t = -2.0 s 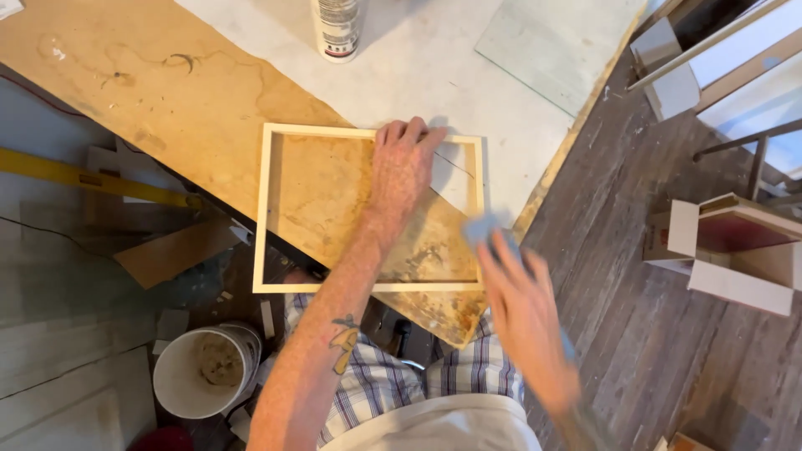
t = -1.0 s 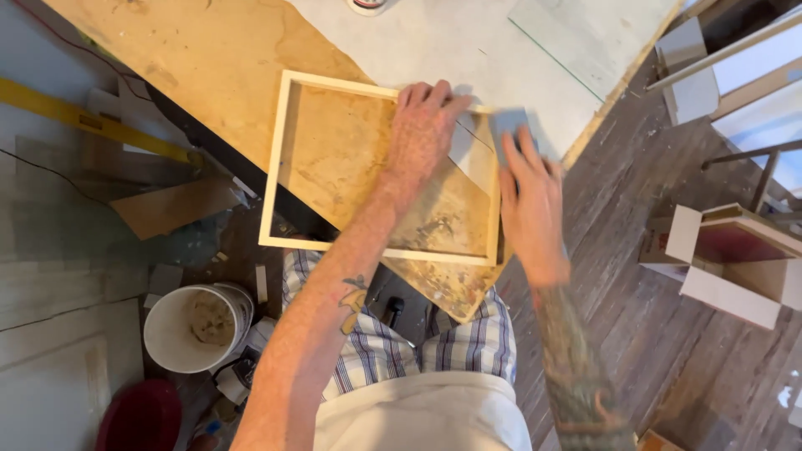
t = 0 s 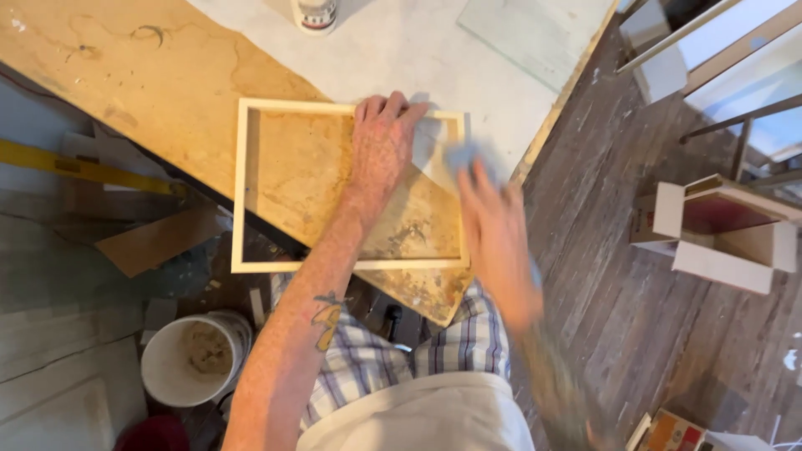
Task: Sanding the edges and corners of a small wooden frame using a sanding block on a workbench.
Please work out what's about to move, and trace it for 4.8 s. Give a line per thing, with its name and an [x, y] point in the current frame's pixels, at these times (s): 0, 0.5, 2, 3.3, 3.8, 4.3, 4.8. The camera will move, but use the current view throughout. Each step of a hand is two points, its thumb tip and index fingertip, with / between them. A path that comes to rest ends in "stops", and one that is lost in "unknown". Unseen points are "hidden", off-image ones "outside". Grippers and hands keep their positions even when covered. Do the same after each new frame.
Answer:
blue-gray sanding block: [491, 210] [497, 254] [500, 287] [500, 274] [499, 283] [498, 285] [496, 267]
right hand: [467, 206]/[458, 169] [479, 253]/[464, 214] [474, 288]/[465, 249] [476, 276]/[462, 241] [474, 284]/[459, 249] [473, 287]/[459, 250] [473, 267]/[460, 233]

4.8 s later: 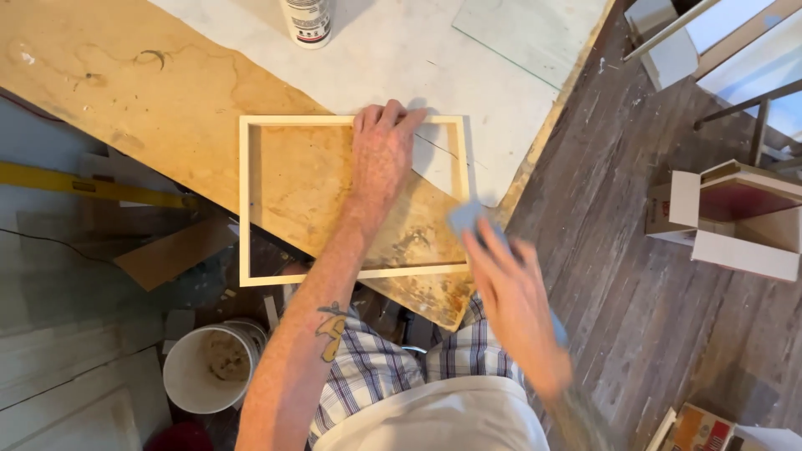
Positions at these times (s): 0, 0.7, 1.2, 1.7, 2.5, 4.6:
light wooden rectangular frame: [355, 195] [356, 194] [354, 195] [356, 194] [430, 259] [429, 227]
blue-gray sanding block: [504, 269] [498, 199] [501, 197] [504, 191] [599, 332] hidden
left hand: [408, 126]/[423, 117] [414, 126]/[424, 115] [413, 127]/[423, 116] [412, 133]/[430, 108] [484, 185]/[571, 158] [377, 252]/[351, 250]
right hand: [481, 271]/[466, 237] [473, 194]/[462, 159] [476, 191]/[464, 157] [481, 185]/[463, 149] [585, 345]/[596, 308] unknown

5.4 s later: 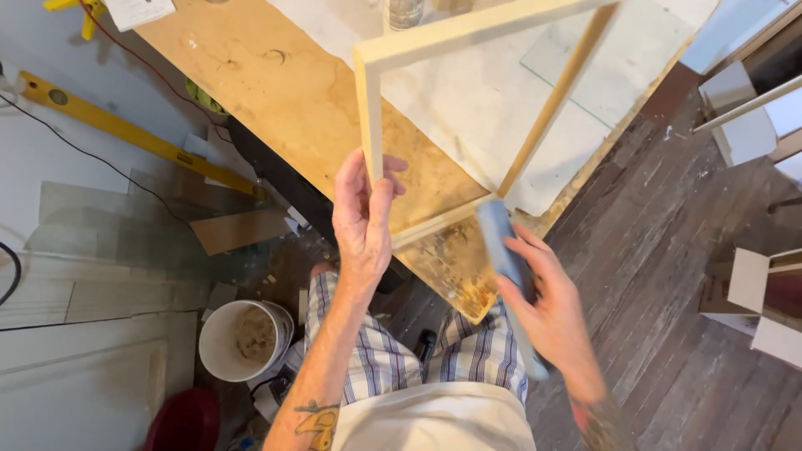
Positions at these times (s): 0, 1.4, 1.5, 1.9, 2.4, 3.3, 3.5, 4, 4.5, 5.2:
light wooden rectangular frame: [474, 106] [514, 128] [516, 128] [515, 121] [511, 131] [523, 115] [518, 117] [511, 115] [515, 122] [508, 117]
blue-gray sanding block: [511, 276] [478, 230] [461, 254] [451, 261] [454, 254] [501, 215] [485, 254] [498, 214] [523, 197] [498, 210]
left hand: [383, 182]/[370, 149] [417, 213]/[403, 168] [418, 211]/[405, 168] [417, 213]/[402, 170] [420, 214]/[407, 171] [419, 211]/[404, 171] [416, 212]/[402, 170] stops
right hand: [502, 283]/[509, 244] [457, 248]/[445, 216] [434, 247]/[420, 218] [424, 265]/[407, 230] [427, 253]/[414, 220] [477, 228]/[467, 199] [465, 260]/[447, 234] [482, 229]/[463, 196] [507, 222]/[487, 193] [484, 227]/[465, 197]

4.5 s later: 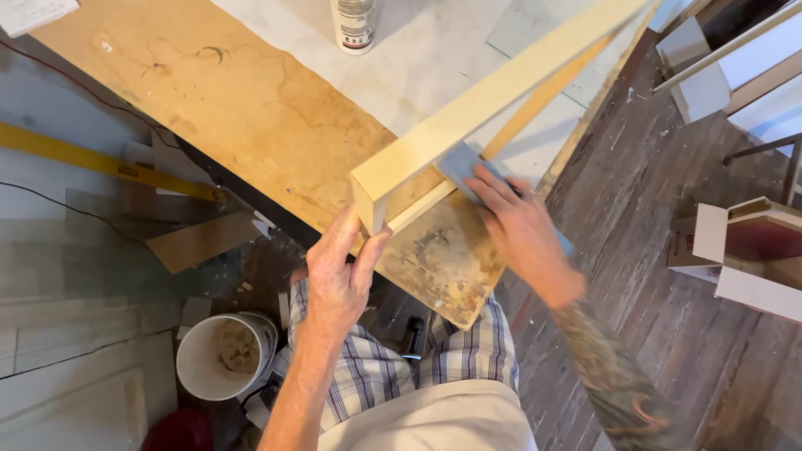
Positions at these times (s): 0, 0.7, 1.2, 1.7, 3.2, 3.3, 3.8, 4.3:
light wooden rectangular frame: [489, 125] [481, 121] [428, 117] [381, 105] [381, 94] [389, 102] stops
blue-gray sanding block: [501, 198] [477, 214] [500, 200] [492, 222] [491, 219] [465, 221] [444, 255] [413, 267]
left hand: [385, 240]/[370, 200] [391, 239]/[373, 197] [371, 216]/[353, 178] [321, 164]/[302, 126] [325, 166]/[301, 126] [332, 167]/[307, 125] [336, 165]/[306, 126] [340, 172]/[306, 137]
right hand: [487, 225]/[463, 197] [464, 233]/[441, 203] [478, 223]/[460, 197] [472, 233]/[453, 206] [462, 243]/[444, 217] [446, 236]/[429, 211] [415, 269]/[404, 242] [402, 274]/[392, 247]

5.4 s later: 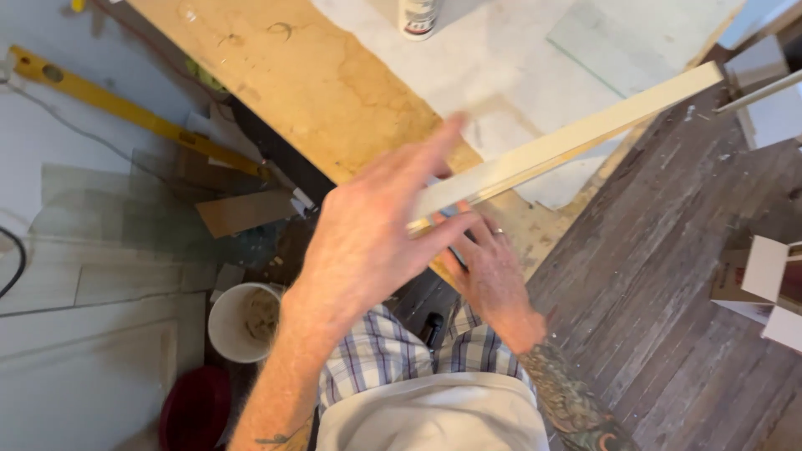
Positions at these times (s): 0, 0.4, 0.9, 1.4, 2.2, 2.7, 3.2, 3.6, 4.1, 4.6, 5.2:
light wooden rectangular frame: [551, 157] [521, 151] [514, 147] [520, 136] [522, 141] [524, 142] [520, 149] [516, 155] [510, 166] [504, 173] [507, 166]
blue-gray sanding block: [464, 251] [458, 263] [442, 251] [481, 242] [446, 267] [513, 223] [477, 245] [539, 226] [517, 208] [519, 219] [524, 215]
left hand: [474, 223]/[460, 132] [403, 231]/[395, 216] [403, 222]/[393, 218] [403, 224]/[392, 220] [405, 225]/[392, 218] [409, 225]/[394, 219] [402, 227]/[392, 217] [403, 230]/[392, 220] [481, 247]/[480, 220] [495, 249]/[469, 201] [497, 255]/[468, 201]
right hand: [440, 250]/[436, 221] [442, 268]/[424, 237] [433, 269]/[413, 237] [460, 255]/[445, 224] [434, 277]/[416, 246] [484, 237]/[475, 210] [476, 255]/[458, 230] [521, 241]/[506, 213] [513, 228]/[496, 200] [515, 233]/[502, 199] [517, 232]/[507, 197]

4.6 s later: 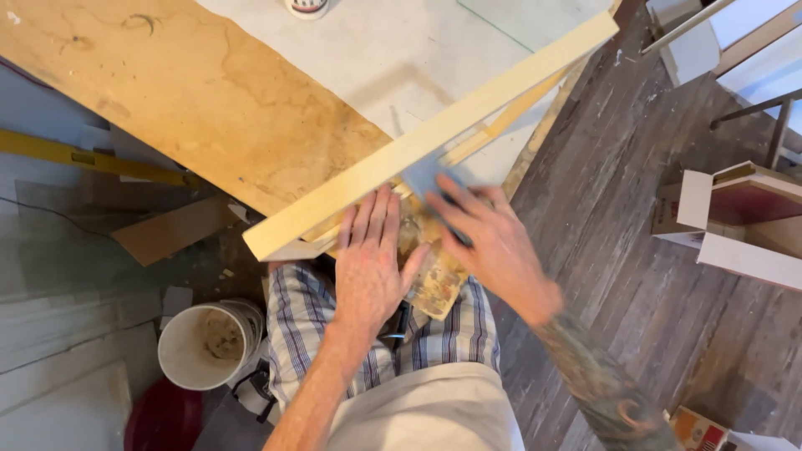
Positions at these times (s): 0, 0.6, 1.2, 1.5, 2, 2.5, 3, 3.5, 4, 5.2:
light wooden rectangular frame: [429, 163] [431, 155] [436, 149] [443, 142] [452, 147] [418, 156] [412, 158] [374, 132] [345, 125] [340, 123]
blue-gray sanding block: [452, 210] [456, 205] [483, 191] [475, 200] [505, 179] [473, 183] [495, 168] [498, 175] [425, 225] [384, 268]
left hand: [432, 246]/[396, 199] [435, 252]/[395, 199] [437, 254]/[394, 200] [436, 252]/[394, 199] [366, 291]/[347, 296] [334, 262]/[325, 244] [333, 261]/[321, 242] [331, 274]/[311, 235] [328, 270]/[298, 240] [337, 287]/[294, 246]
right hand: [450, 225]/[431, 192] [453, 223]/[436, 189] [473, 207]/[459, 172] [468, 210]/[453, 178] [487, 190]/[474, 156] [470, 200]/[452, 169] [486, 195]/[471, 167] [484, 205]/[467, 178] [436, 242]/[410, 216] [373, 294]/[354, 268]

